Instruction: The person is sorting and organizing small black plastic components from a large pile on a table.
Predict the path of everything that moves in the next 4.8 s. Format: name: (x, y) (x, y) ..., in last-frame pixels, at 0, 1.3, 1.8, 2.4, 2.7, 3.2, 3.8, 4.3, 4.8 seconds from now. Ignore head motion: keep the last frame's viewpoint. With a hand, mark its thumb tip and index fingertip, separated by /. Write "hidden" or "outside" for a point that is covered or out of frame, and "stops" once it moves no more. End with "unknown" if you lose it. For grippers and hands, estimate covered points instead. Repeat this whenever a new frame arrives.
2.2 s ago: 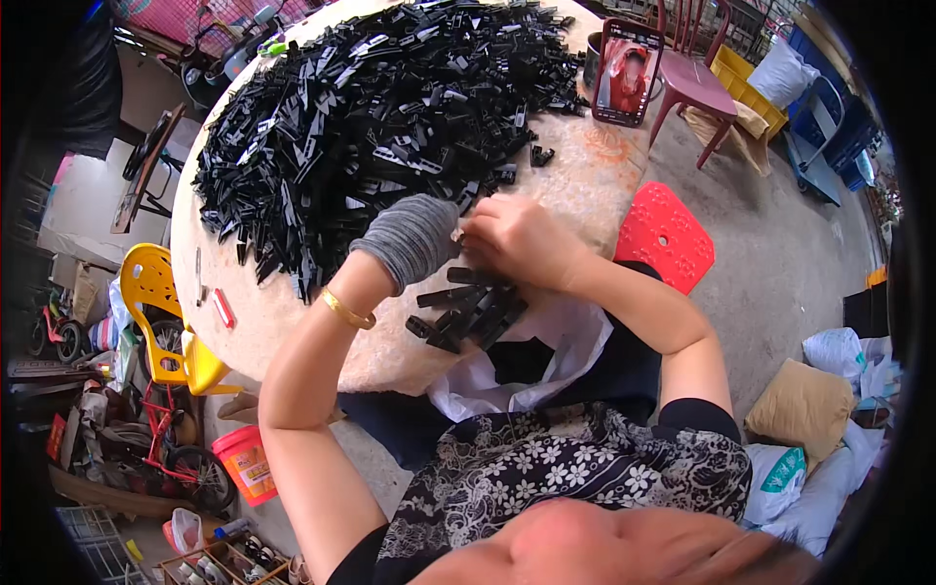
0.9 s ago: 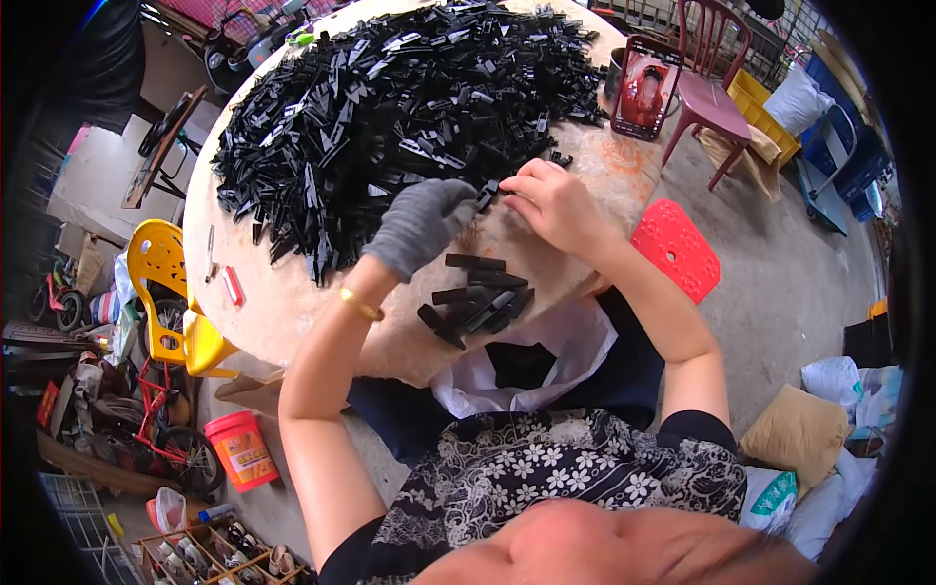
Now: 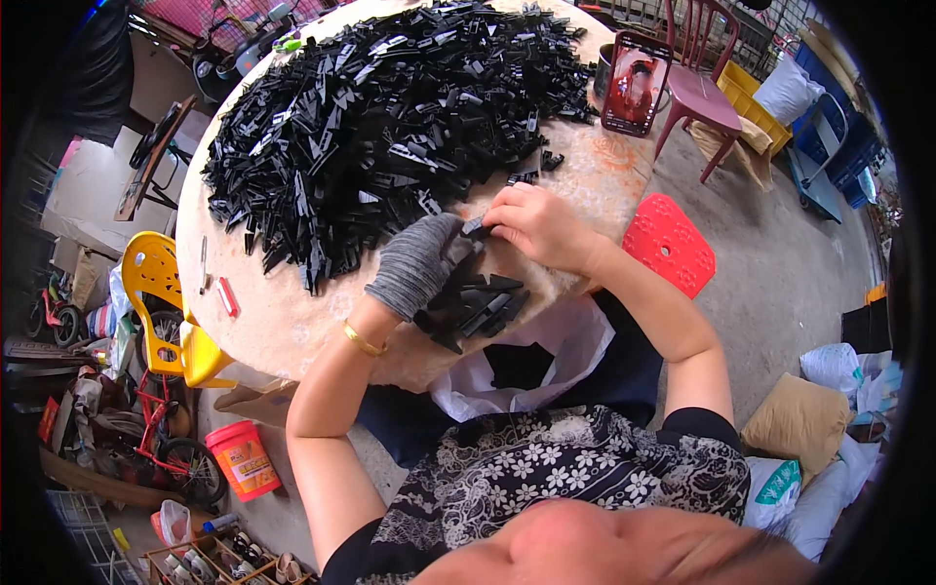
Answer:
black plastic clip: (471, 228) (475, 244) (473, 242) (471, 241) (476, 250) (488, 263) (488, 263) hidden hidden
black plastic clip: hidden hidden hidden hidden hidden hidden (440, 209) (460, 231) (467, 228)
left hand: (468, 242)/(458, 223) (471, 241)/(456, 232) (481, 245)/(465, 232) (473, 256)/(479, 198) (480, 267)/(480, 195) (424, 228)/(440, 205) (440, 231)/(431, 204) (459, 237)/(460, 211) (455, 241)/(455, 220)
right hand: (500, 232)/(491, 223) (497, 237)/(489, 228) (496, 238)/(502, 231) (494, 236)/(480, 221) (489, 254)/(478, 242) (502, 201)/(504, 187) (491, 233)/(486, 223) (490, 236)/(482, 226) (497, 233)/(481, 213)

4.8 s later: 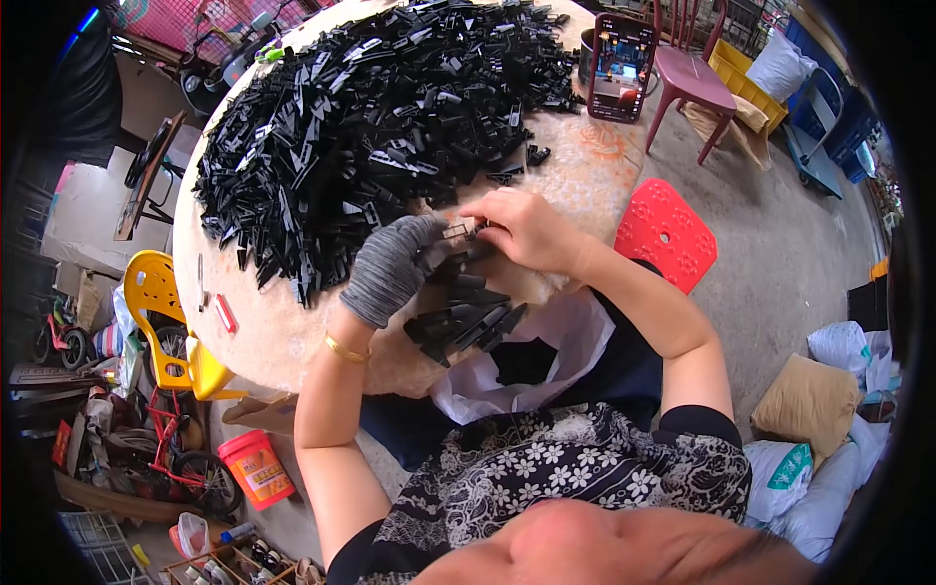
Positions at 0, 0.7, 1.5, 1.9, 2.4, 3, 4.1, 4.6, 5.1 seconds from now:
black plastic clip: (455, 231) (455, 234) (464, 232) (469, 230) (480, 258) (486, 274) (486, 274) hidden hidden
black plastic clip: hidden hidden hidden hidden hidden (421, 261) (427, 219) (449, 243) (449, 244)
left hand: (442, 246)/(440, 224) (446, 244)/(441, 230) (467, 236)/(454, 220) (461, 236)/(459, 210) (479, 277)/(478, 213) (437, 276)/(435, 250) (417, 244)/(419, 219) (445, 263)/(443, 242) (445, 256)/(436, 245)
right hand: (485, 234)/(467, 215) (485, 233)/(471, 211) (481, 234)/(483, 226) (487, 231)/(478, 221) (491, 257)/(477, 242) (499, 197)/(496, 183) (478, 240)/(467, 227) (479, 241)/(472, 231) (475, 245)/(469, 236)

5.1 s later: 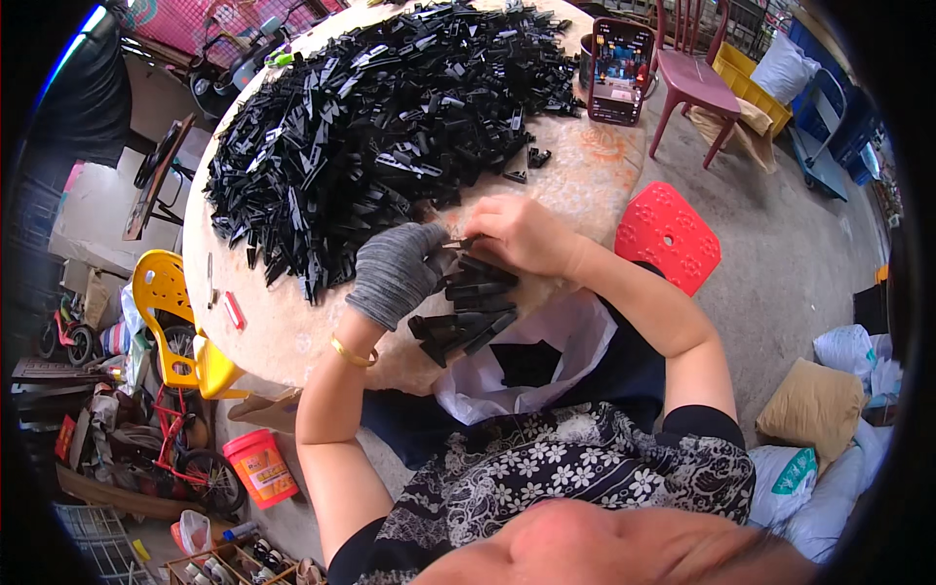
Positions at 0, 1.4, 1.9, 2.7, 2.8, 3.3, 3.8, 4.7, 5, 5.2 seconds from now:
black plastic clip: (453, 244) (456, 247) (466, 270) (471, 271) (471, 271) hidden hidden hidden hidden hidden
black plastic clip: hidden hidden hidden (447, 233) (449, 232) (454, 242) (454, 247) (452, 245) (454, 247) (459, 249)
left hand: (449, 255)/(441, 245) (450, 255)/(441, 201) (403, 225)/(407, 209) (434, 248)/(437, 223) (441, 255)/(444, 227) (444, 258)/(450, 235) (449, 257)/(448, 239) (450, 256)/(447, 242) (455, 254)/(448, 241) (461, 250)/(449, 235)
right hand: (479, 245)/(473, 236) (464, 244)/(456, 231) (483, 268)/(477, 262) (506, 236)/(492, 230) (502, 243)/(488, 236) (484, 240)/(472, 228) (483, 242)/(471, 232) stops

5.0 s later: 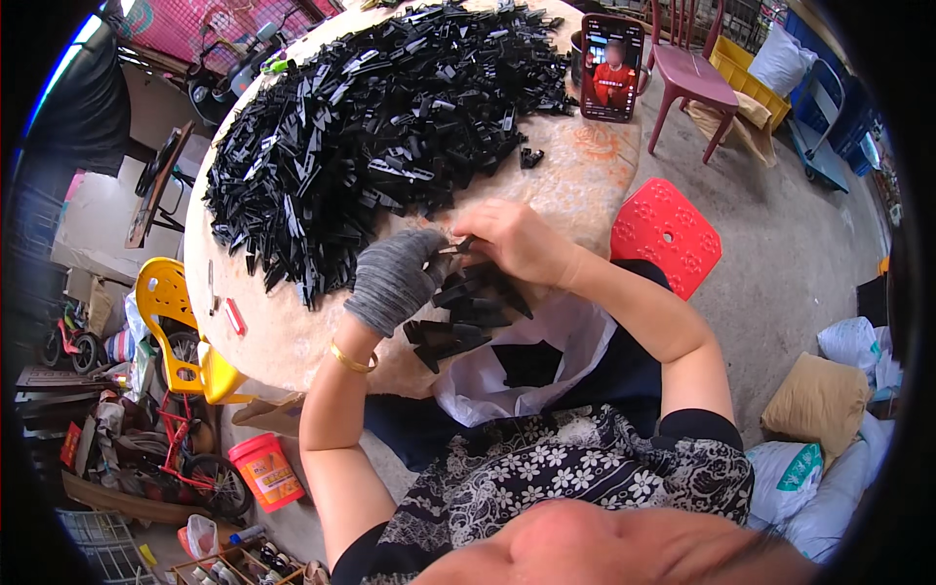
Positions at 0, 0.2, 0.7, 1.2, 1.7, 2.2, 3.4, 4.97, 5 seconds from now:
black plastic clip: (448, 250) (452, 251) (456, 251) (460, 250) (456, 275) (469, 276) (469, 276) hidden hidden
black plastic clip: hidden hidden hidden hidden hidden (409, 242) (410, 233) (466, 244) (467, 244)
left hand: (449, 257)/(442, 244) (455, 253)/(443, 238) (464, 249)/(446, 237) (457, 250)/(453, 211) (406, 242)/(409, 223) (390, 258)/(399, 230) (415, 228)/(404, 203) (458, 250)/(446, 237) (460, 249)/(447, 236)
right hand: (475, 247)/(460, 230) (474, 250)/(459, 230) (475, 244)/(479, 236) (476, 247)/(469, 232) (474, 270)/(466, 263) (520, 180)/(511, 164) (486, 244)/(484, 229) (482, 245)/(478, 232) (480, 246)/(477, 233)

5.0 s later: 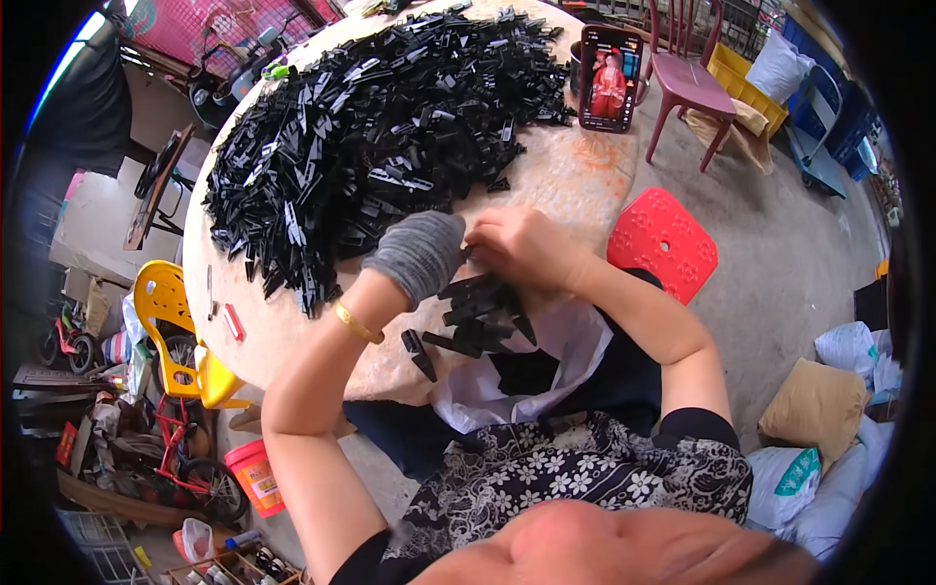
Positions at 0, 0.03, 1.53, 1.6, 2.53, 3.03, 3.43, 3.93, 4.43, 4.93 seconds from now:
black plastic clip: (465, 253) (466, 253) (488, 249) (493, 255) (490, 291) stops
black plastic clip: hidden hidden hidden (387, 251) (411, 225) (431, 237) (439, 241) (427, 231) (448, 260) (446, 261)
small black plastic insert: hidden hidden (420, 276) (420, 276) (428, 271) (454, 243) (456, 248) (458, 254) stops
left hand: (458, 258)/(446, 246) (459, 258)/(447, 245) (390, 242)/(377, 192) (375, 262)/(358, 216) (403, 241)/(398, 221) (418, 254)/(414, 234) (434, 244)/(438, 226) (430, 250)/(430, 228) (438, 277)/(437, 257) (437, 275)/(436, 261)
right hand: (481, 254)/(478, 242) (479, 255)/(477, 243) (483, 266)/(478, 255) (486, 270)/(482, 262) (442, 273)/(436, 260) (471, 247)/(464, 240) (464, 274)/(464, 262) (478, 253)/(475, 246) (476, 255)/(466, 249) (480, 255)/(464, 248)

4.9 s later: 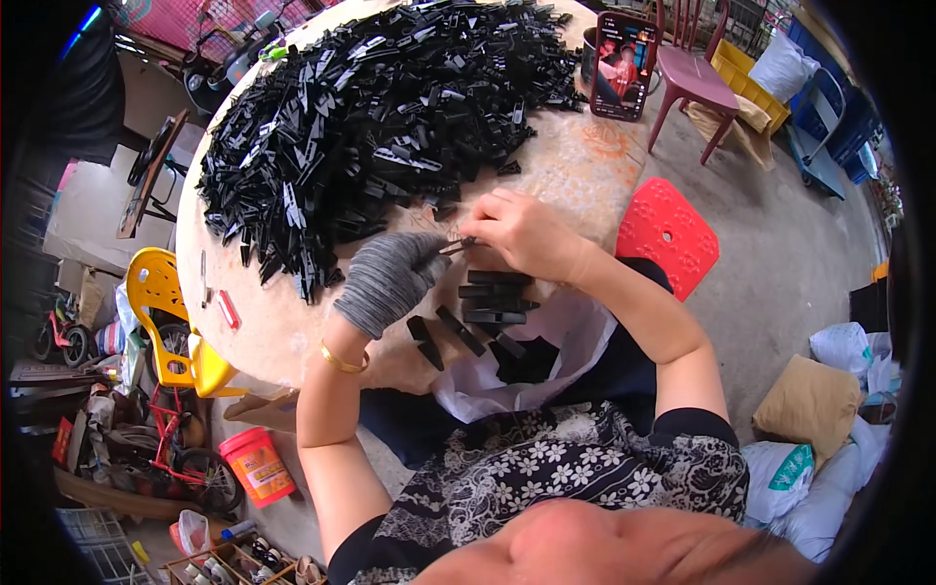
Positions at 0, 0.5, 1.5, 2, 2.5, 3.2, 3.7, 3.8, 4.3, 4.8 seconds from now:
black plastic clip: (452, 246) (454, 248) (464, 237) (469, 273) hidden hidden hidden hidden hidden hidden
black plastic clip: hidden hidden hidden hidden hidden (438, 246) (451, 229) (456, 228) (457, 243) (463, 254)
left hand: (442, 260)/(441, 245) (456, 256)/(445, 242) (465, 251)/(456, 233) (430, 229)/(426, 205) (360, 229)/(358, 213) (430, 237)/(436, 215) (439, 247)/(449, 223) (451, 242)/(454, 216) (448, 257)/(453, 237) (454, 270)/(459, 248)
right hand: (487, 240)/(471, 233) (479, 252)/(463, 230) (479, 248)/(473, 232) (485, 274)/(477, 263) (460, 228)/(452, 220) (503, 248)/(498, 232) (500, 247)/(494, 234) (498, 245)/(493, 232) (499, 246)/(493, 236) (495, 252)/(489, 244)

